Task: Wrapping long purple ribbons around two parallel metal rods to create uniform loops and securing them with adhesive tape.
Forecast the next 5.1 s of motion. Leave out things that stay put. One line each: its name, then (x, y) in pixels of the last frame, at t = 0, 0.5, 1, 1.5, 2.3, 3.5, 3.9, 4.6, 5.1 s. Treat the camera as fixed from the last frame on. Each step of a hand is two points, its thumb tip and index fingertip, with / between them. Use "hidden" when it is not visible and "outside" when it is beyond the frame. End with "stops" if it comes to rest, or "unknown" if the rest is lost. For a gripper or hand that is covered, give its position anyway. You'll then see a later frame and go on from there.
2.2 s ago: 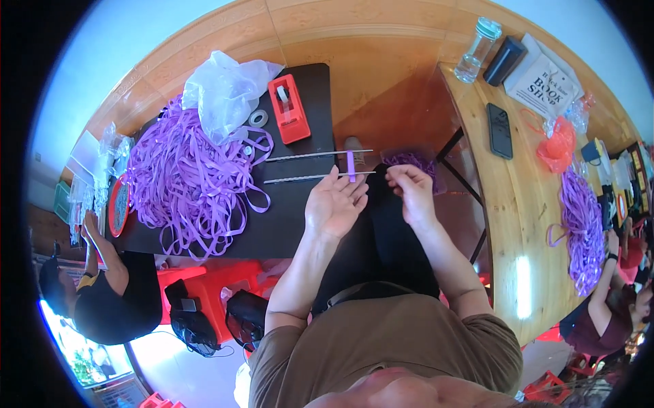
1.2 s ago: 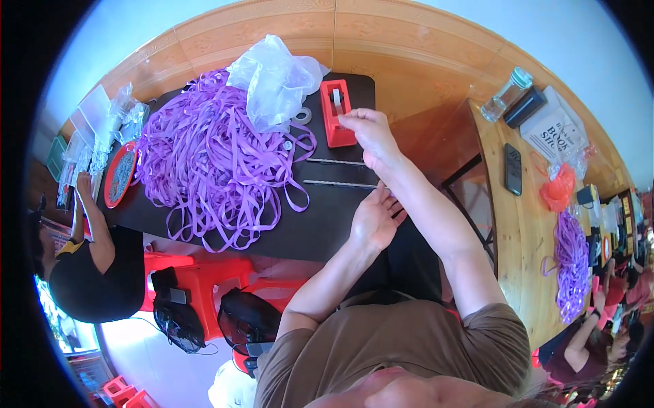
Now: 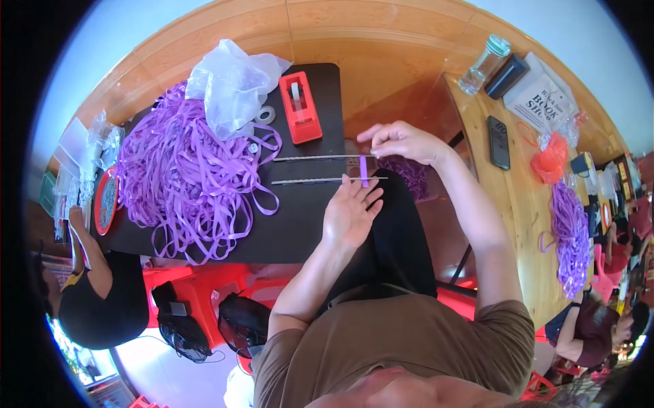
right hand: (374, 154)/(377, 157) (369, 173)/(379, 172) (367, 172)/(375, 173) (364, 172)/(373, 170) (362, 171)/(371, 169) (361, 180)/(355, 179) (357, 178)/(350, 177) (365, 169)/(367, 144) (361, 171)/(365, 145)

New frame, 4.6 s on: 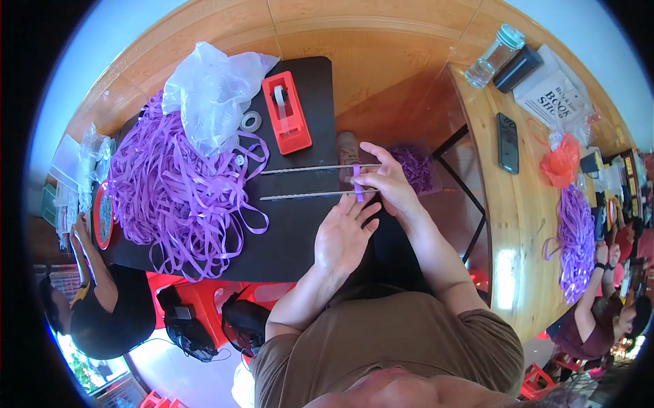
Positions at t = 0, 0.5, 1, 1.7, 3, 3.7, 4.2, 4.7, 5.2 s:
right hand: (359, 178)/(362, 148) (356, 179)/(361, 148) (365, 165)/(359, 151) (389, 150)/(346, 153) (370, 177)/(364, 173) (361, 183)/(363, 178) (376, 181)/(367, 178) (363, 180)/(356, 149) (351, 172)/(352, 163)

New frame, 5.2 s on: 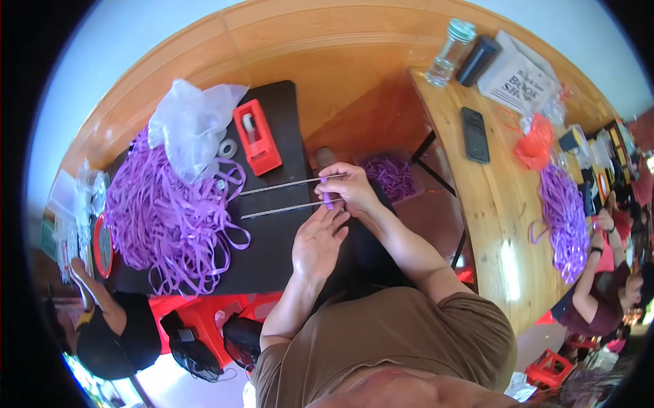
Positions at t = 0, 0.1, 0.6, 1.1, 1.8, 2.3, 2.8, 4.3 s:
long purple ribbon loop: hidden hidden hidden hidden (281, 234) (298, 229) (386, 256) (376, 237)
left hand: (324, 221)/(335, 202) (331, 227)/(342, 208) (363, 253)/(375, 231) (291, 309)/(305, 285) (222, 206)/(221, 194) (237, 207)/(245, 192) (221, 190)/(225, 180) (214, 201)/(214, 188)
right hand: (322, 184)/(323, 176) (328, 183)/(329, 176) (407, 154)/(412, 143) (272, 265)/(254, 250) (350, 292)/(341, 291) (357, 259)/(349, 255) (467, 243)/(454, 244) (437, 228)/(424, 229)

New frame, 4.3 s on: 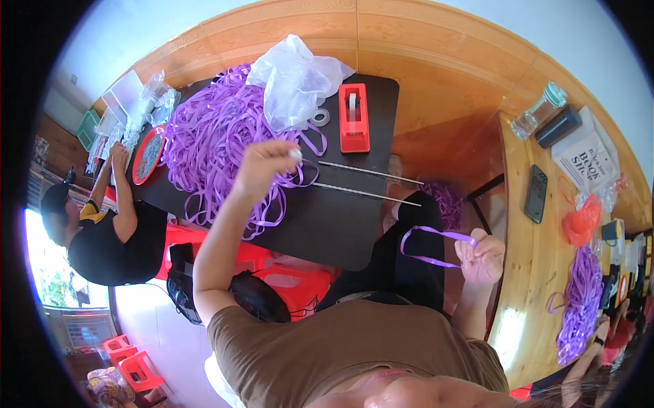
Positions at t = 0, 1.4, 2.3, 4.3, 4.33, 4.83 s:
long purple ribbon loop: (434, 248) (443, 240) (406, 248) (413, 232) (413, 228) (398, 224)
left hand: (291, 159)/(295, 147) (400, 226)/(410, 237) (412, 233)/(419, 249) (242, 181)/(249, 177) stops
right hand: (489, 258)/(478, 255) (494, 226)/(495, 216) (422, 247)/(422, 236) (555, 267)/(556, 263) stops

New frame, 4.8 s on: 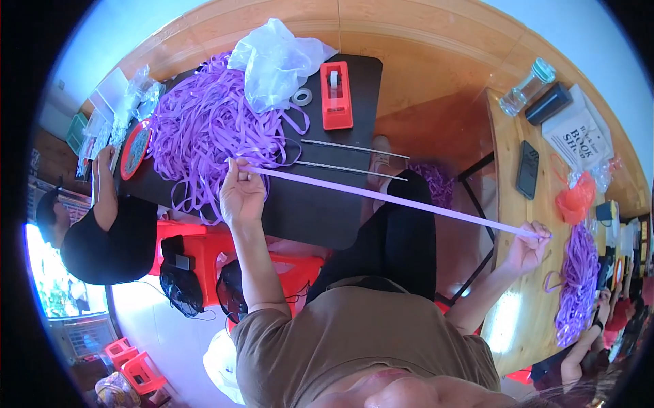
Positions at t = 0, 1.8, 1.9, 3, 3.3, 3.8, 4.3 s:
long purple ribbon loop: (383, 197) (378, 196) (381, 197) (405, 218) (420, 238) (402, 232) (399, 233)
left hand: (229, 163)/(234, 160) (226, 169)/(225, 157) (225, 170)/(223, 157) (221, 187)/(219, 178) (388, 235)/(388, 227) (390, 234)/(395, 226) (390, 230)/(396, 222)
right hand: (549, 241)/(548, 239) (549, 241)/(547, 239) (549, 241)/(547, 239) (537, 232)/(537, 229) (467, 232)/(472, 224) (411, 236)/(411, 231) (408, 235)/(408, 231)

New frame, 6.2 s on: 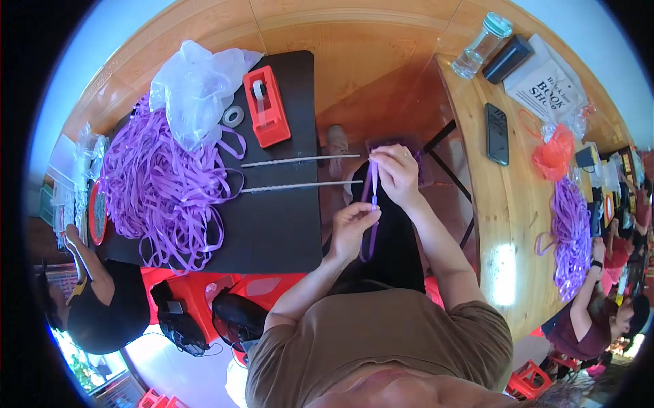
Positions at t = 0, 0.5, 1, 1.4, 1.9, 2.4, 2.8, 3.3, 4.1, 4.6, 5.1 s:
long purple ribbon loop: (372, 199) (346, 169) (349, 189) (346, 211) (344, 220) (344, 223) (344, 219) (345, 209) (344, 219) (350, 186) (339, 149)
left hand: (377, 215)/(377, 209) (350, 194)/(351, 186) (356, 209)/(357, 204) (353, 245)/(353, 243) (349, 244)/(348, 242) (347, 244)/(344, 239) (349, 247)/(350, 247) (353, 256)/(350, 257) (341, 261)/(346, 257) (353, 236)/(360, 230) (350, 201)/(345, 187)
right hand: (378, 162)/(375, 158) (343, 144)/(339, 140) (333, 182)/(334, 179) (345, 247)/(344, 245) (346, 284)/(349, 281) (347, 290)/(352, 287) (364, 268)/(365, 265) (354, 235)/(345, 226) (351, 254)/(346, 247) (355, 150)/(347, 149) (338, 128)/(334, 132)

